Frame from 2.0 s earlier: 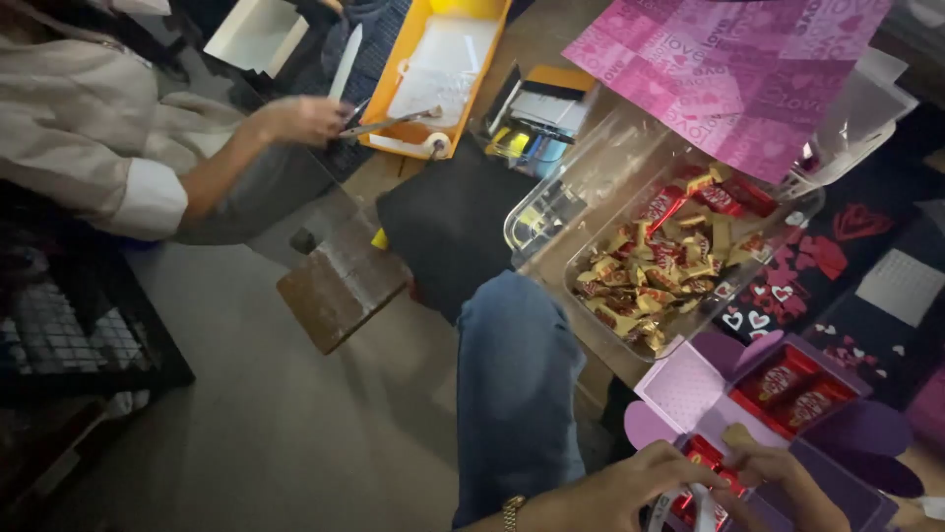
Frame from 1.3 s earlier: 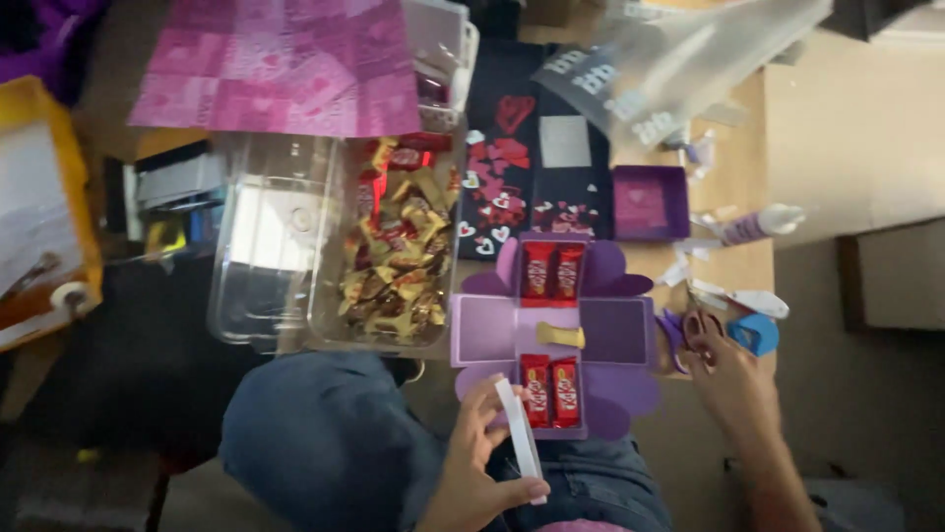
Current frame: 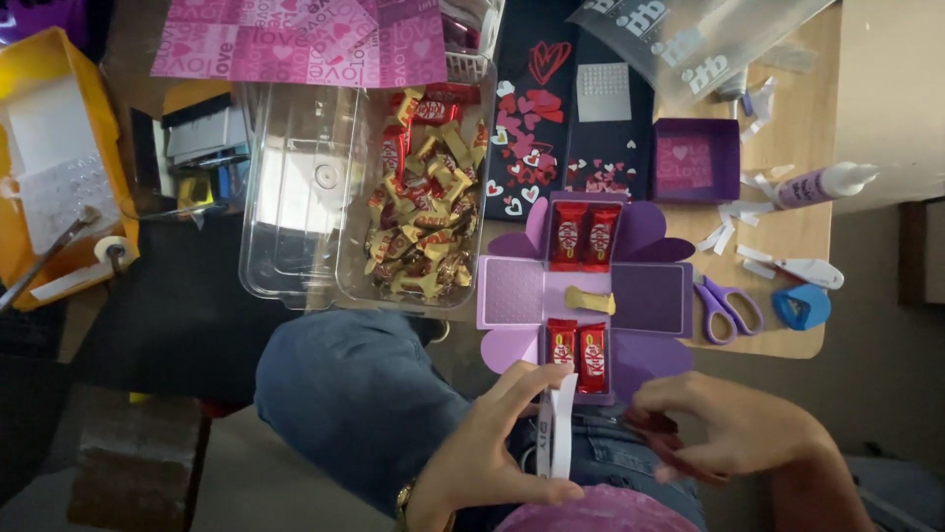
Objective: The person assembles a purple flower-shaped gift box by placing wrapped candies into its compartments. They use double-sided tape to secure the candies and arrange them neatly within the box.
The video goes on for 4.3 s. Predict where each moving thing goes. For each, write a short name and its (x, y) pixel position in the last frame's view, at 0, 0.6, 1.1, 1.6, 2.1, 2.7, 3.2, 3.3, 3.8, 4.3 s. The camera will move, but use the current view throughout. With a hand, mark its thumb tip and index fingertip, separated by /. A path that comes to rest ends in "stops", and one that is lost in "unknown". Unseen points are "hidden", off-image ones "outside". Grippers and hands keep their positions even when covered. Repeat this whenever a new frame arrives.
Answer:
white double-sided tape roll: (552, 439) (558, 445) (566, 449) (562, 413) (583, 424) (385, 402) (291, 413) stops
scissors with dark red handles: (653, 432) (652, 429) (643, 413) (740, 289) stops
gold-wrapped mini candy: (589, 300) (589, 300) (589, 300) (589, 300) (589, 300) (589, 300) (589, 300) (601, 305) (610, 313) (607, 330)
small piece of white tape: hidden hidden (588, 380) (560, 336) (587, 344) (550, 339) (671, 278) (668, 287) (620, 319) (614, 325)
left hand: (577, 492)/(575, 369) (583, 493)/(591, 380) (580, 505)/(585, 370) (593, 449)/(545, 327) (607, 475)/(568, 341) (433, 399)/(362, 349) (546, 345)/(547, 315) (570, 330)/(584, 307) (603, 324)/(604, 309) (607, 343)/(617, 317)
right hand: (645, 480)/(672, 442) (660, 443)/(685, 440) (662, 423)/(648, 400) (736, 308)/(759, 288) (592, 354)/(575, 349) (580, 344)/(581, 343) (703, 289)/(698, 289) (697, 300)/(694, 302) (629, 322)/(639, 322) (620, 332)/(633, 332)

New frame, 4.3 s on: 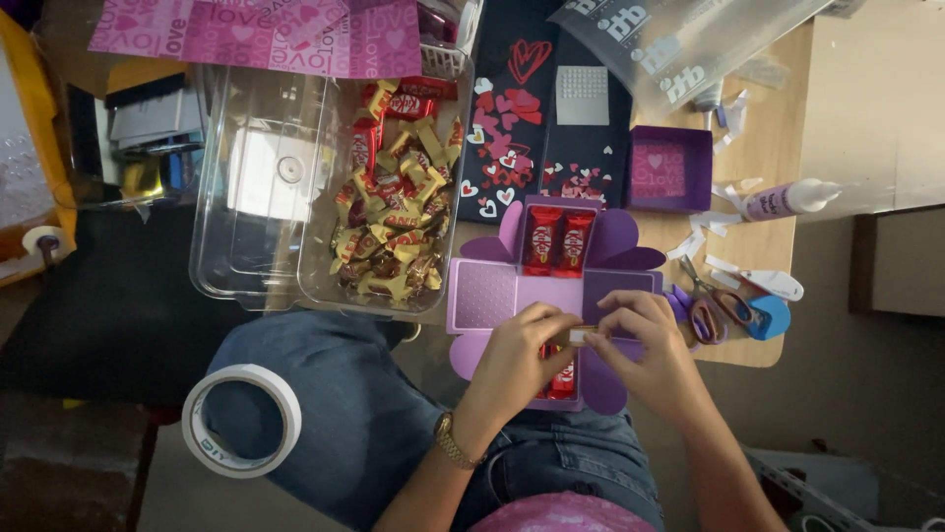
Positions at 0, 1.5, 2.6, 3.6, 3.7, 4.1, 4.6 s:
white double-sided tape roll: (241, 421) (241, 421) (247, 426) (203, 464) stops
gold-wrapped mini candy: (576, 335) (583, 336) (561, 316) (553, 319) stops
small piece of white tape: (580, 338) hidden (565, 321) (557, 324) stops
left hand: (574, 352)/(585, 326) (589, 350)/(586, 333) (305, 453)/(258, 381) (238, 495)/(126, 457) (228, 500)/(117, 461) (237, 496)/(132, 455) (237, 497)/(143, 451)
right hand: (588, 340)/(601, 341) (582, 349)/(586, 328) (574, 314)/(576, 301) (406, 176)/(361, 149) (401, 160)/(392, 144) (418, 174)/(406, 163) (396, 167)/(377, 149)

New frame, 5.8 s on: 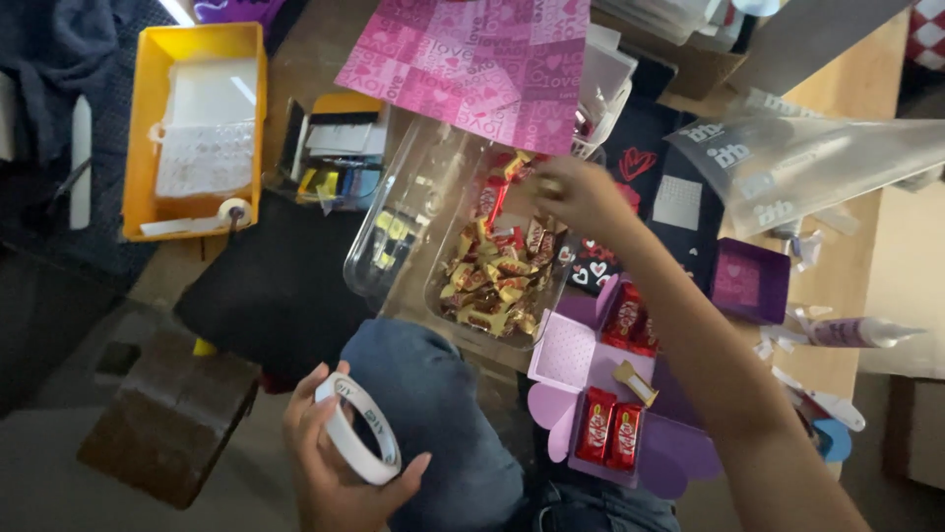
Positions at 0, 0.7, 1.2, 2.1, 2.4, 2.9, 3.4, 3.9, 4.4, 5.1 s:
white double-sided tape roll: (359, 429) (550, 422) (634, 438) (658, 472) (661, 475) (664, 476) outside (644, 519) (644, 530) outside
scissors with dark red handles: (792, 403) (792, 403) (792, 403) (792, 403) (792, 403) (792, 403) (788, 400) (809, 403) (731, 504) (724, 501)
gold-wrapped mini candy: (548, 188) (672, 376) (678, 368) stops
left hand: (425, 456)/(334, 394) (592, 482)/(548, 385) (599, 443)/(593, 436) outside/(661, 413) outside/(658, 413) outside/(664, 415) (609, 497)/(611, 486) outside/(614, 457) outside/(643, 450) outside/(651, 456)
right hand: (537, 201)/(530, 184) (658, 380)/(658, 358) (656, 483)/(649, 431) (663, 433)/(667, 427) (664, 425)/(665, 418) (663, 425)/(666, 418) (783, 409)/(792, 401) (772, 410)/(799, 406) outside/(745, 530) (722, 519)/(739, 529)

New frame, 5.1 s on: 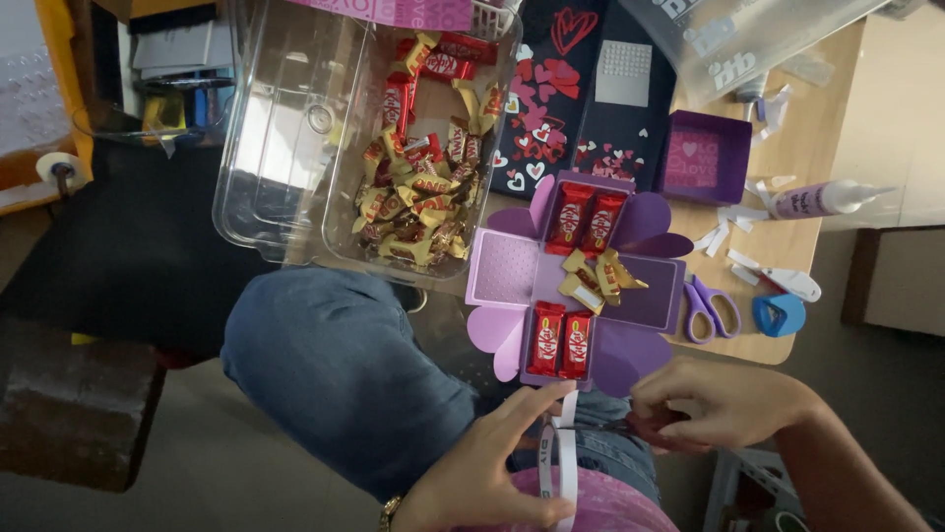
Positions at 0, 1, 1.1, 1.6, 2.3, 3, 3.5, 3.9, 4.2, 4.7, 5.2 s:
white double-sided tape roll: (557, 476) (565, 430) (565, 431) (514, 417) (256, 369) (267, 377) stops
scissors with dark red handles: (644, 429) (744, 277) stops
gold-wrapped mini candy: (622, 272) (622, 272) (622, 272) (622, 272) (619, 277) (631, 292) (557, 371) (554, 379) (556, 375) (564, 358) (547, 364)
small piece of white tape: (569, 406) (541, 353) (543, 357) (538, 359) (620, 300) (691, 249) (630, 317) (565, 387) (562, 381) hidden hidden
left hand: (570, 506)/(576, 384) (579, 481)/(531, 341) (579, 484)/(538, 348) (538, 447)/(520, 348) (320, 372)/(231, 301) (412, 374)/(317, 333) (573, 394)/(567, 356) (573, 404)/(569, 357) (570, 397)/(570, 355) (570, 377)/(567, 347) (562, 381)/(546, 360)
right hand: (653, 434)/(669, 443) (610, 354)/(595, 342) (578, 376)/(563, 353) (553, 369)/(555, 366) (621, 292)/(630, 252) (646, 310)/(684, 267) (631, 368)/(623, 337) (582, 385)/(586, 395) (567, 381)/(583, 387) (572, 367)/(590, 374) (555, 363)/(555, 315)

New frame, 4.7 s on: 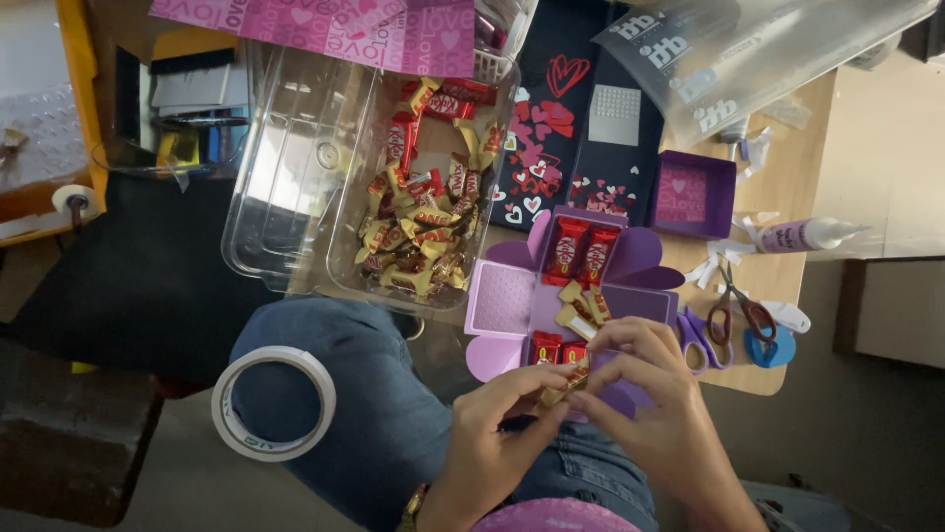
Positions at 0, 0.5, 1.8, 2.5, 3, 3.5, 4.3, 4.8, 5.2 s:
white double-sided tape roll: (273, 403) (273, 403) (273, 403) (274, 403) (244, 417) (235, 404) (401, 425) (530, 452) (527, 453)
scissors with dark red handles: (734, 304) (734, 304) (734, 304) (734, 304) (734, 304) (737, 309) (757, 309) (620, 431) (615, 434)
gold-wrapped mini candy: (563, 384) (547, 391) (591, 311) (539, 314) stops
left hand: (569, 403)/(566, 374) (561, 408)/(545, 387) (489, 383)/(501, 350) (335, 425)/(271, 340) (320, 432)/(218, 401) (284, 429)/(174, 408) (430, 476)/(366, 363) (567, 501)/(550, 391) (568, 511)/(558, 403)
right hand: (570, 394)/(588, 400) (554, 390)/(553, 342) (596, 331)/(589, 312) (624, 317)/(624, 306) (680, 313)/(674, 300) (703, 349)/(716, 338) (735, 316)/(759, 305) (651, 459)/(604, 440) (634, 452)/(627, 449)

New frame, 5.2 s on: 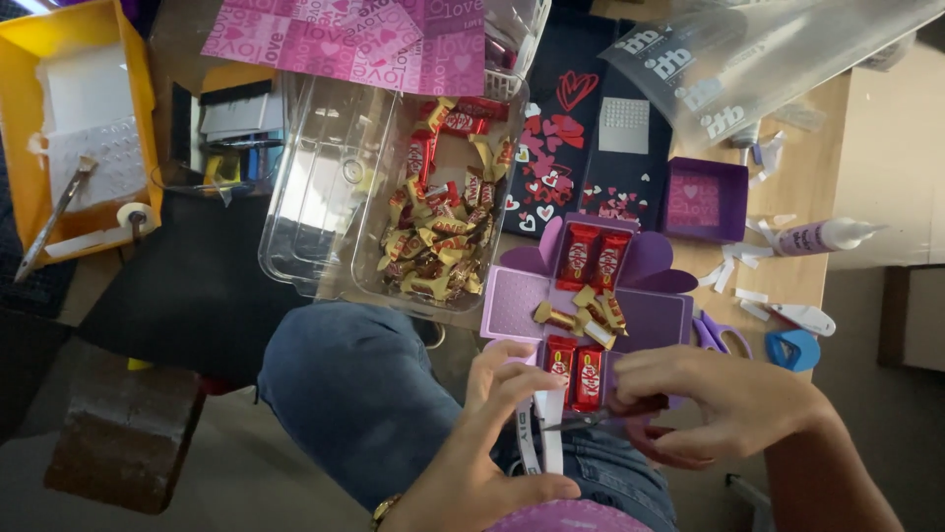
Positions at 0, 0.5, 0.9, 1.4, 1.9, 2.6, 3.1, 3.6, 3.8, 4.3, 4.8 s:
white double-sided tape roll: (534, 434) (471, 431) (293, 404) stops
scissors with dark red handles: (617, 417) (711, 352) (752, 324) (727, 332) stops
gold-wrapped mini candy: (557, 316) (557, 316) (557, 316) (557, 316) (550, 306) (558, 305) (524, 333) stops
gold-wrapped mini candy: (613, 310) (613, 310) (613, 310) (613, 310) hidden hidden (620, 316) (549, 353) (516, 356) (539, 427) (520, 419)
small piece of white tape: hidden hidden hidden hidden hidden hidden hidden (511, 316) (497, 313) (538, 366) (568, 407)
left hand: (573, 488)/(564, 390) (517, 488)/(457, 382) (351, 398)/(277, 323) (368, 395)/(278, 329) (361, 419)/(340, 393) (478, 402)/(491, 387) (473, 395)/(480, 373) (567, 387)/(498, 315) (530, 367)/(482, 307) (542, 449)/(521, 357) (532, 432)/(482, 333)
right hand: (640, 438)/(634, 437) (653, 385)/(619, 350) (736, 333)/(762, 336) (618, 322)/(615, 313) (551, 318)/(556, 296) (561, 324)/(561, 295) (601, 313)/(614, 307) (553, 374)/(569, 344) (524, 401)/(546, 375) (547, 372)/(536, 364) (581, 404)/(581, 409)

